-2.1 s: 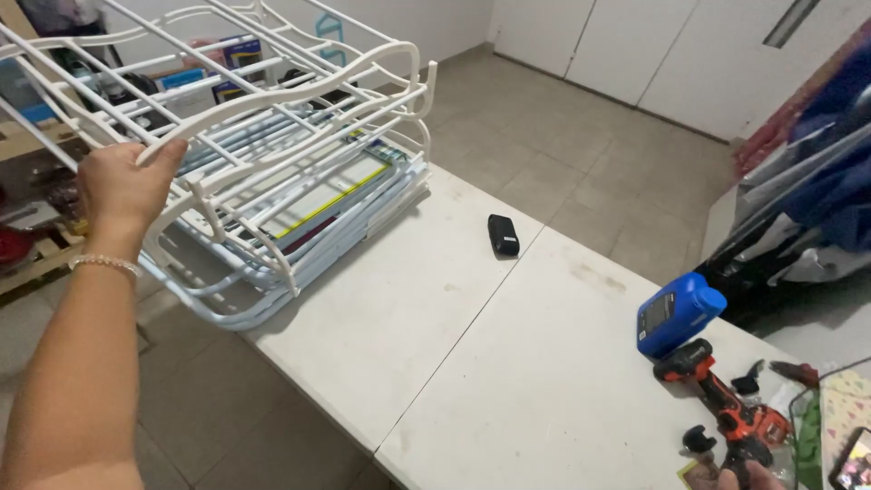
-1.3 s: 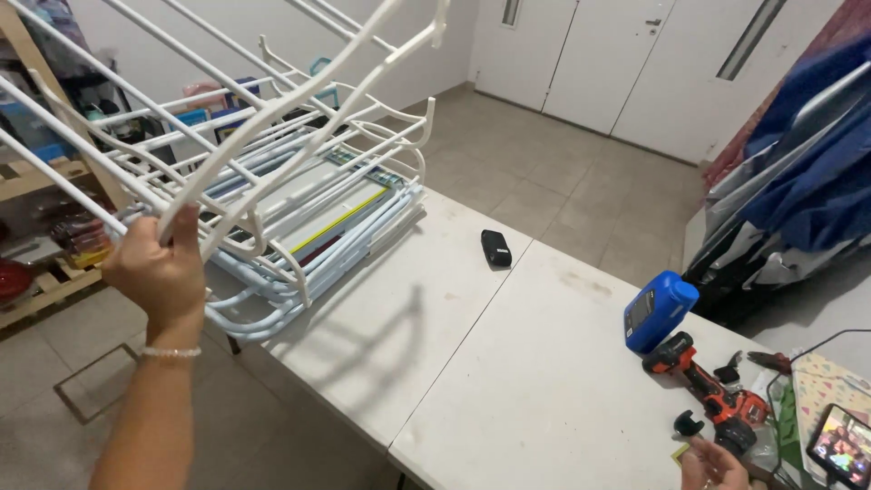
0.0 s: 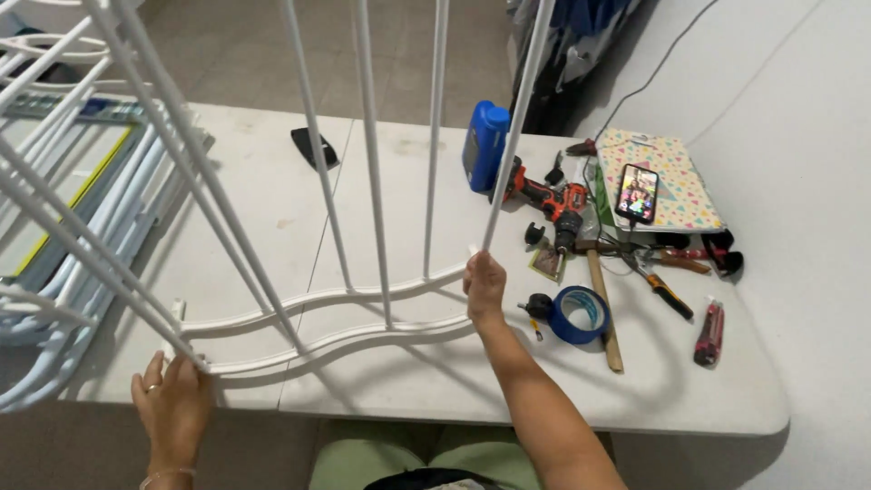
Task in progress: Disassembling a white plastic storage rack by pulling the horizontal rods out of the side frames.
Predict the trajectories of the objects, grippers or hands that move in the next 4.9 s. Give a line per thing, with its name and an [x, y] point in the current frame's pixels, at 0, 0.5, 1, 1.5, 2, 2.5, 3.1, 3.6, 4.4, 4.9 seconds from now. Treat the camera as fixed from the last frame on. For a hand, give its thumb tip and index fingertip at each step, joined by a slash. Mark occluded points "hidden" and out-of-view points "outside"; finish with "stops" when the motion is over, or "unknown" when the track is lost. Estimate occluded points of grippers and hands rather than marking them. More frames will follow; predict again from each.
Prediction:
white plastic rack section: [327, 170] [343, 181] [340, 188] [281, 193] [303, 178] [292, 183] [281, 195] [288, 191] [318, 310] [295, 313]
left hand: [204, 369]/[197, 359] [287, 295]/[244, 287] [156, 200]/[151, 162] [451, 134]/[430, 72] [561, 37]/[546, 71] [447, 103]/[421, 121] [364, 44]/[400, 101] [362, 41]/[397, 104] [423, 416]/[421, 423] [427, 403]/[418, 432]
right hand: [486, 252]/[473, 273] [487, 284]/[470, 305] [594, 145]/[548, 135] [595, 86]/[567, 80] [598, 79]/[561, 93] [615, 77]/[563, 98] [621, 61]/[573, 66] [637, 48]/[570, 84] [540, 386]/[531, 376] [501, 375]/[503, 379]

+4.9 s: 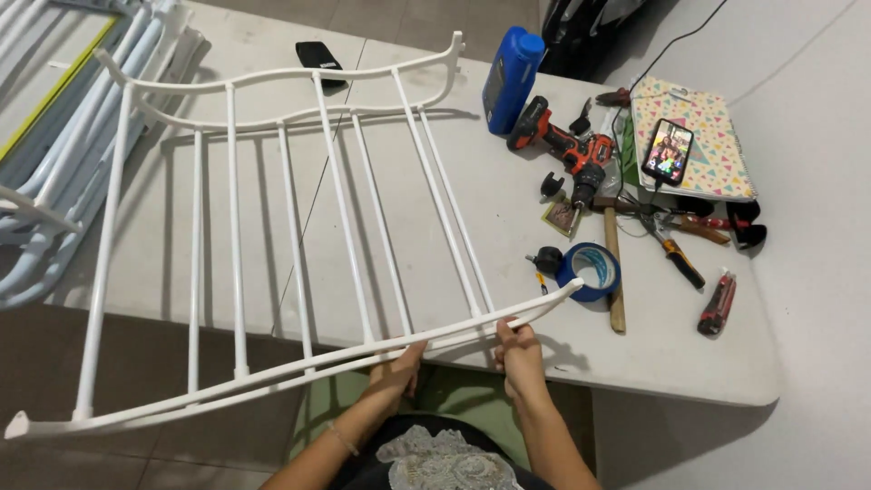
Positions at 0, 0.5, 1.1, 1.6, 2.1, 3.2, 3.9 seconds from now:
white plastic rack section: [293, 231] [292, 201] [291, 209] [299, 197] [298, 195] [304, 182] [312, 184]
left hand: [423, 337]/[412, 363] [427, 338]/[430, 357] [440, 231]/[460, 235] [448, 227]/[464, 233] [445, 226]/[462, 232] [446, 182]/[451, 174] [480, 218]/[476, 237]
right hand: [501, 318]/[503, 322] [496, 335]/[496, 333] [444, 315]/[467, 299] [445, 314]/[472, 305] [442, 311]/[466, 306] [514, 306]/[506, 302] [501, 294]/[495, 301]

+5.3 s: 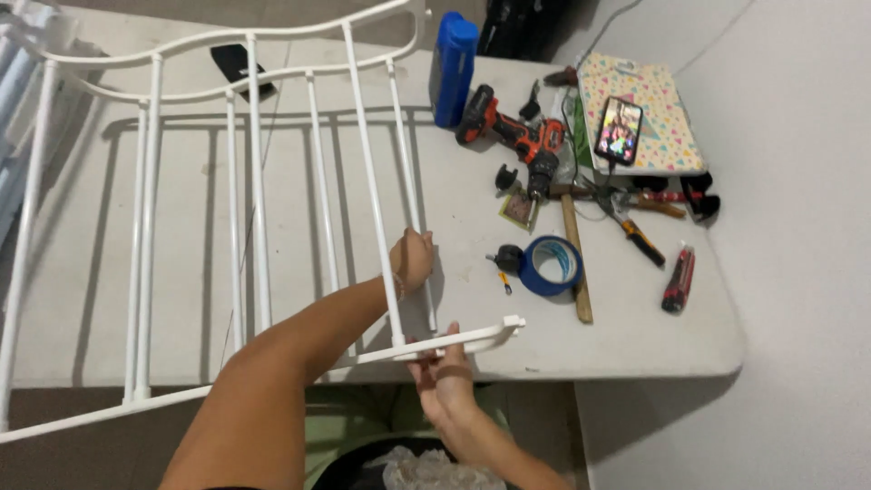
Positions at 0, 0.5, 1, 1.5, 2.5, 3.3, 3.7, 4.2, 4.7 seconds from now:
white plastic rack section: [238, 211] [241, 214] [243, 219] [231, 223] stops
left hand: [429, 229]/[427, 239] [396, 283]/[380, 285] [425, 334]/[429, 324] [419, 338]/[417, 316] [402, 266]/[395, 216] [387, 179]/[400, 194] stops
right hand: [442, 335]/[439, 349] [474, 340]/[461, 339] [415, 353]/[443, 333] [398, 354]/[437, 333] [410, 322]/[434, 318] [411, 340]/[421, 338] [413, 335]/[418, 336] [409, 335]/[421, 338] [397, 333]/[417, 334]

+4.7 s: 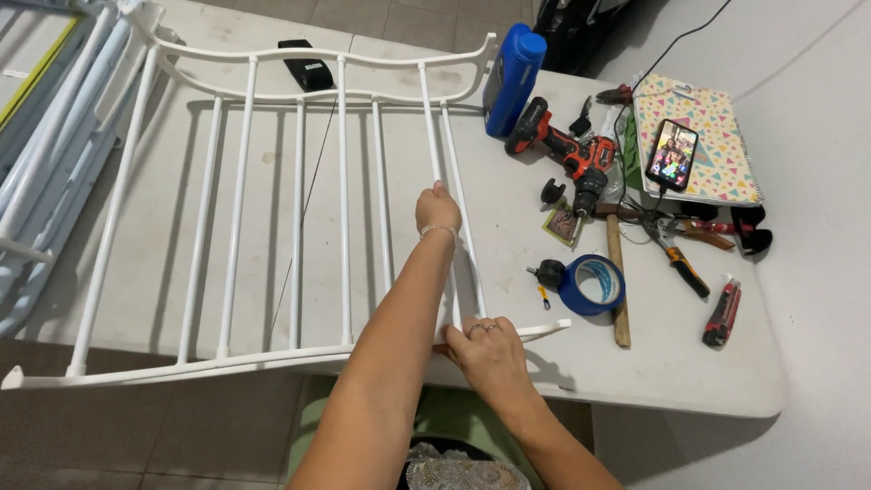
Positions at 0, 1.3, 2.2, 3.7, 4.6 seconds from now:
white plastic rack section: [294, 215] [284, 226] [274, 232] [264, 237] [288, 241]
left hand: [433, 182]/[447, 200] [443, 392]/[401, 362] [408, 406]/[358, 405] [312, 386]/[265, 361] [379, 389]/[329, 391]
right hand: [440, 334]/[460, 337] [470, 327]/[455, 307] [376, 386]/[382, 361] [368, 333]/[355, 317] [350, 377]/[347, 355]

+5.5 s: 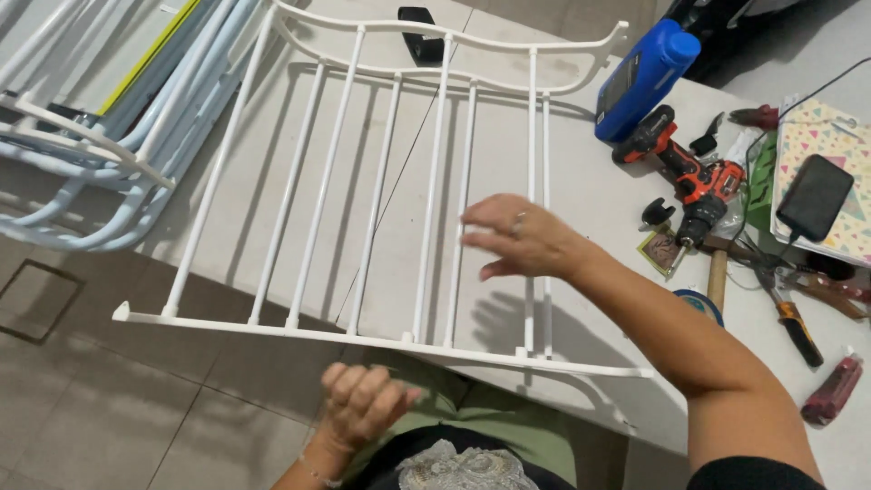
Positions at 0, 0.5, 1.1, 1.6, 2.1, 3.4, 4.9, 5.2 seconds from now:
white plastic rack section: [384, 191] [387, 180] [388, 209] [391, 223] [396, 234] [372, 199] stops
left hand: [424, 387]/[399, 375] [418, 353]/[437, 339] [438, 390]/[416, 369] [443, 397]/[406, 388] [443, 421]/[408, 393] [426, 371]/[414, 348] [352, 348]/[299, 327] [358, 353]/[312, 344]
right hand: [483, 278]/[467, 239] [665, 376]/[643, 384] [508, 318]/[490, 294] [422, 374]/[423, 370] [422, 398]/[422, 379] [519, 288]/[495, 279] [319, 337]/[317, 320] [333, 346]/[324, 321]

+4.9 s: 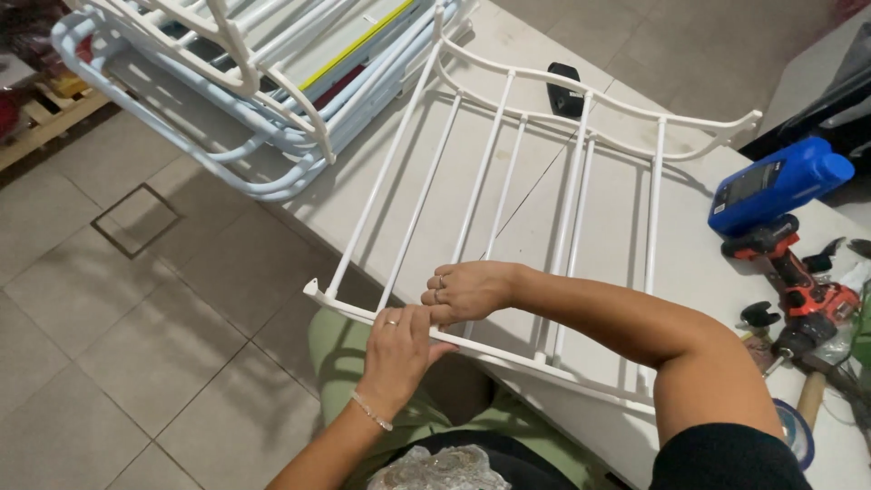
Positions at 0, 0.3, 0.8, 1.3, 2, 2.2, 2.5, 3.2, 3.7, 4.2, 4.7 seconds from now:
white plastic rack section: [517, 218] [517, 222] [524, 229] [523, 221] [519, 244] [518, 243] [506, 218] [506, 235] [513, 240] [516, 244] [528, 251]
left hand: [455, 350]/[423, 316] [460, 356]/[424, 334] [447, 369]/[417, 344] [476, 353]/[464, 341] [487, 379]/[455, 371] [484, 384]/[454, 368] [468, 374]/[448, 357] [384, 368]/[378, 366] [381, 332]/[371, 324] [385, 339]/[376, 336] [384, 350]/[380, 355]
right hand: [435, 330]/[435, 314] [445, 342]/[438, 317] [464, 332]/[449, 299] [477, 334]/[465, 325] [470, 372]/[470, 353] [471, 376]/[475, 349] [487, 367]/[480, 336] [473, 308]/[461, 308] [386, 335]/[378, 324] [385, 346]/[386, 324] [377, 340]/[384, 317]

